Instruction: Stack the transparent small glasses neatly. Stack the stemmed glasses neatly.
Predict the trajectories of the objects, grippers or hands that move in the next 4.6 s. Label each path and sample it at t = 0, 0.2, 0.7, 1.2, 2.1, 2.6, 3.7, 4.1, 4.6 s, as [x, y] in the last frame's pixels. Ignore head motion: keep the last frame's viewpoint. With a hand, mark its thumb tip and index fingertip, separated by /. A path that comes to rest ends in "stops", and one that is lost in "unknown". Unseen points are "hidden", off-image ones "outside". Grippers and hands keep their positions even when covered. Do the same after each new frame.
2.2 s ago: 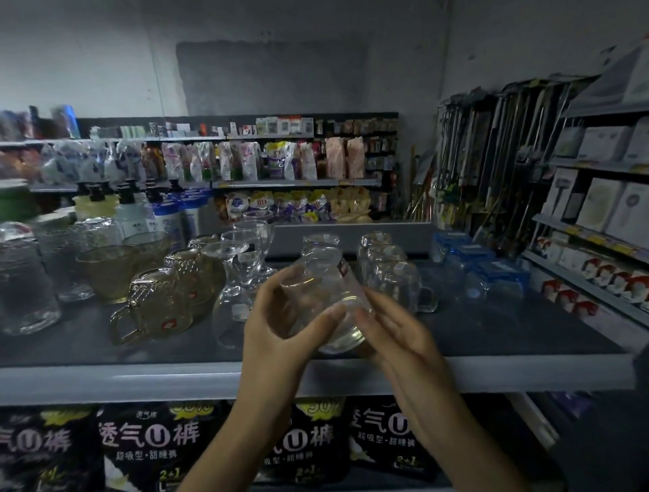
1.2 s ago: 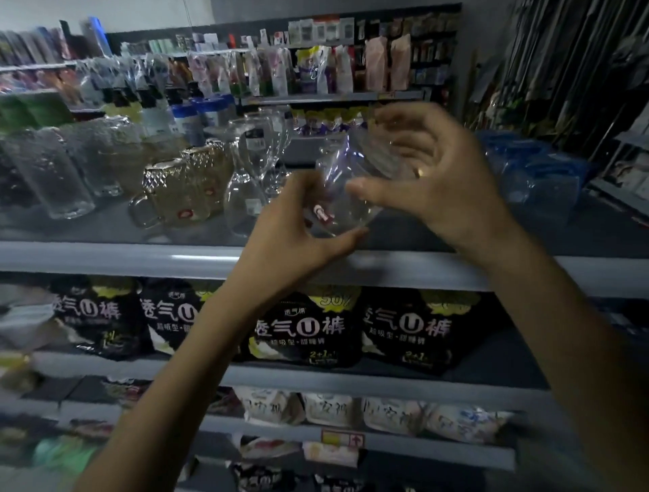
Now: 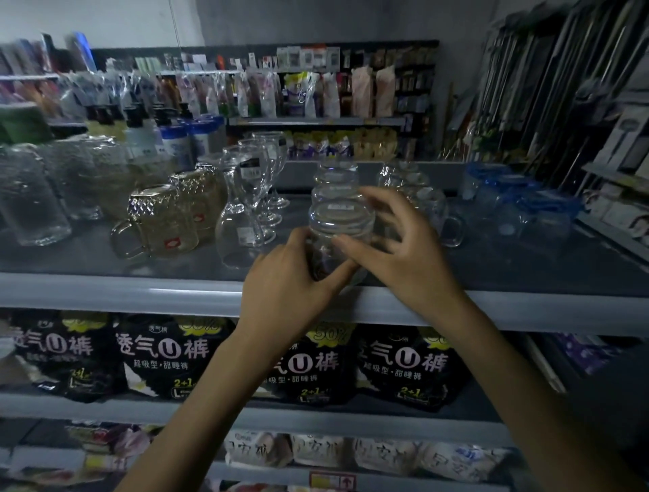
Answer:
left hand: [358, 257]/[323, 245] [354, 256]/[321, 248] [355, 252]/[335, 185] [356, 247]/[340, 191] [323, 186]/[321, 168] [324, 186]/[337, 179] [339, 194]/[341, 179] [352, 155]/[348, 188] [332, 150]/[337, 148]
right hand: [338, 242]/[355, 194] [338, 242]/[352, 200] [344, 216]/[358, 175] [338, 218]/[351, 182] [358, 199]/[362, 178] [362, 202]/[358, 183] [367, 187]/[356, 167] [357, 162]/[348, 179] [354, 152]/[338, 147]

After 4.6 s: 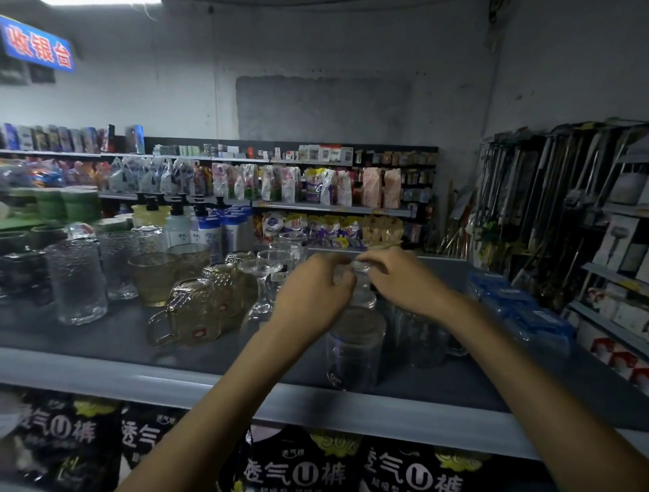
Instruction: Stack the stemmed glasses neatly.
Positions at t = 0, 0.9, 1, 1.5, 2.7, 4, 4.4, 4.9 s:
stemmed glass with white sticker: [260, 309] [254, 307] [254, 297] [226, 287] [270, 319] stops
clear stemmed glass: hidden [286, 246] [286, 246] [286, 246] [286, 246] [288, 235] [297, 250] [295, 229]
left hand: [350, 269]/[354, 263] [262, 340]/[244, 292] [249, 336]/[228, 289] [202, 305]/[195, 249] [266, 352]/[263, 314] [257, 229]/[270, 215] [278, 242]/[292, 235] [278, 211]/[279, 211]
right hand: [368, 267]/[353, 259] [253, 265]/[256, 252] [262, 257]/[266, 245] [258, 315]/[270, 285] [263, 294]/[265, 264] [303, 229]/[291, 222] [302, 251]/[295, 238] [297, 218]/[294, 205]

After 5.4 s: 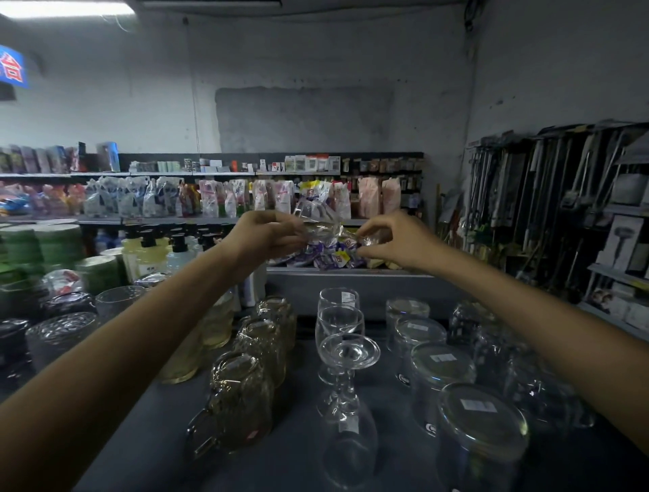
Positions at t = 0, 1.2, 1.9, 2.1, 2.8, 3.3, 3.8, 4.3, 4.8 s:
clear stemmed glass: [333, 235] [331, 284] [332, 298] stops
stemmed glass with white sticker: [338, 327] [338, 327] [338, 327] [338, 327] [338, 327] [338, 327] [338, 327] [340, 324] [357, 277]
left hand: [297, 227]/[302, 232] [332, 286]/[329, 287] [316, 297]/[323, 293] [314, 275]/[318, 277] [323, 274]/[325, 271] [331, 284]/[334, 278] [327, 280]/[332, 268] [331, 293]/[335, 291] [325, 281]/[331, 248]
right hand: [357, 253]/[357, 238] [324, 276]/[326, 254] [339, 280]/[335, 271] [340, 279]/[338, 273] [343, 275]/[338, 268] [339, 281]/[336, 275] [340, 276]/[339, 271] [346, 295]/[353, 297] [380, 249]/[379, 249]

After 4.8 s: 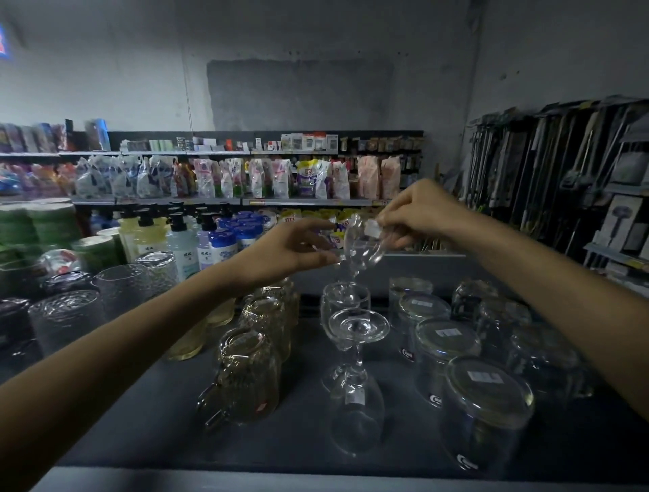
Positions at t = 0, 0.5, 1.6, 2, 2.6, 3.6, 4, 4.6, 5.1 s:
stemmed glass with white sticker: [361, 254] [364, 198] [333, 256] [330, 281] [333, 302] [334, 304] [336, 305] [340, 300] [340, 300]
stemmed glass with dark label: [344, 333] [344, 333] [344, 333] [344, 333] [344, 333] [344, 333] [344, 333] [347, 332] [355, 310]
left hand: [331, 257]/[336, 225] [320, 191]/[321, 193] [320, 217]/[323, 220] [315, 244]/[318, 247] [317, 263]/[320, 269] [324, 264]/[325, 270] [322, 267]/[324, 270] [351, 338]/[337, 316] [391, 403]/[358, 357]
right hand: [385, 225]/[384, 225] [398, 206]/[390, 206] [332, 253]/[336, 243] [348, 241]/[344, 244] [344, 270]/[347, 270] [343, 267]/[346, 270] [348, 269]/[348, 271] [370, 314]/[348, 299] [370, 307]/[372, 288]

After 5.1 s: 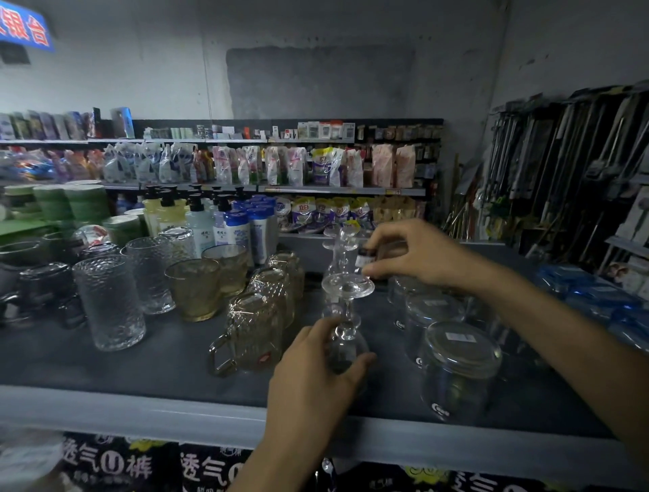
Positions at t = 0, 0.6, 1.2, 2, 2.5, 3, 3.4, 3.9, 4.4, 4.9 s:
stemmed glass with white sticker: [346, 337] [340, 320] [346, 311] [338, 300] [339, 299] [337, 298] [337, 297] [338, 298] [338, 299] [337, 291]
stemmed glass with dark label: [350, 279] [447, 218] [445, 381] [429, 420] [430, 428] [428, 443] [432, 452] [430, 460] [431, 476] outside
left hand: [375, 357]/[350, 319] [365, 337]/[345, 318] [364, 349]/[336, 302] [355, 333]/[326, 302] [353, 329]/[321, 312] [353, 325]/[328, 316] [347, 331]/[324, 316] [352, 339]/[325, 319] [350, 335]/[321, 320] [382, 426]/[368, 382]
right hand: [362, 276]/[365, 260] [473, 205]/[486, 165] [490, 369]/[469, 314] [468, 411]/[437, 378] [456, 422]/[443, 380] [451, 440]/[438, 390] [458, 452]/[445, 398] [453, 457]/[444, 407] [457, 471]/[449, 419] outside/[415, 454]

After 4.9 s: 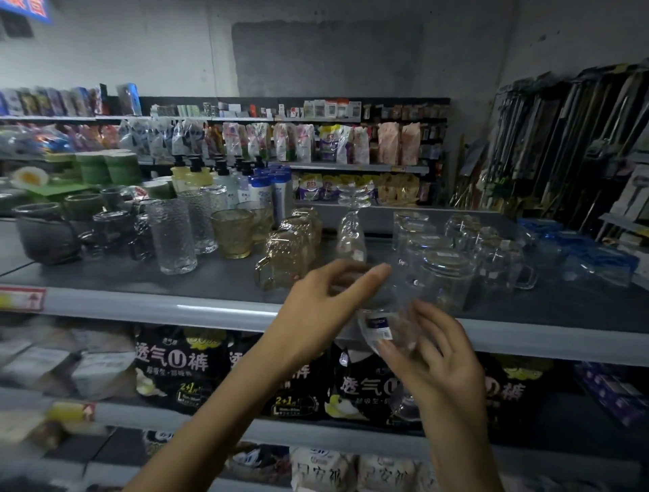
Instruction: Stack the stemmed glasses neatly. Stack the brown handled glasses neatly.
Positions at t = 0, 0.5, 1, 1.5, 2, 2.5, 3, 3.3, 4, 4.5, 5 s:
stemmed glass with dark label: [390, 345] [257, 382] [264, 421] [337, 311] [351, 253] stops
left hand: [389, 273]/[378, 267] [254, 386]/[239, 346] [253, 468]/[242, 409] [344, 359]/[317, 304] [356, 279]/[339, 254] [352, 281]/[339, 261] [351, 280]/[338, 258] [349, 279]/[337, 258] [348, 279]/[339, 258] [337, 284]/[328, 253] [279, 262]/[267, 239]
right hand: [381, 348]/[409, 304] [259, 408]/[261, 366] [281, 387]/[271, 379] [315, 292]/[325, 278] [331, 257]/[356, 240] [324, 261]/[349, 248] [342, 266]/[359, 253] [343, 267]/[360, 255] [342, 269]/[358, 257] [356, 261]/[381, 245] [279, 257]/[286, 228]

